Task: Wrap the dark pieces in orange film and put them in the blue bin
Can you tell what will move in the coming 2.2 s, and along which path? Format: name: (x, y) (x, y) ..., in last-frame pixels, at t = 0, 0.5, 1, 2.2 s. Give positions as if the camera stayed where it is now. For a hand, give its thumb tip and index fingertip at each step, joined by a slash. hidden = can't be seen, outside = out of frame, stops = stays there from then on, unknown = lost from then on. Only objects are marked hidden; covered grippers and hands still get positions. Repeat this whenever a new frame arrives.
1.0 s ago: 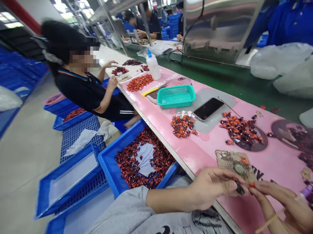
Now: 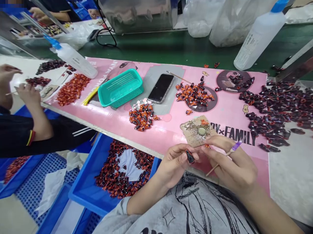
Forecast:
wooden stick with purple tip: (224, 159) (223, 167) (213, 169) (203, 173)
small dark plastic piece: (190, 157) (190, 153) (186, 152) (181, 163)
small orange piece: (207, 147) (197, 151) (190, 150) (181, 159)
left hand: (189, 153)/(190, 151) (190, 153)/(188, 147) (190, 153)/(188, 146) (183, 160)/(184, 158)
right hand: (206, 151)/(198, 150) (203, 155)/(197, 153) (192, 157)/(189, 158) (183, 161)/(180, 161)

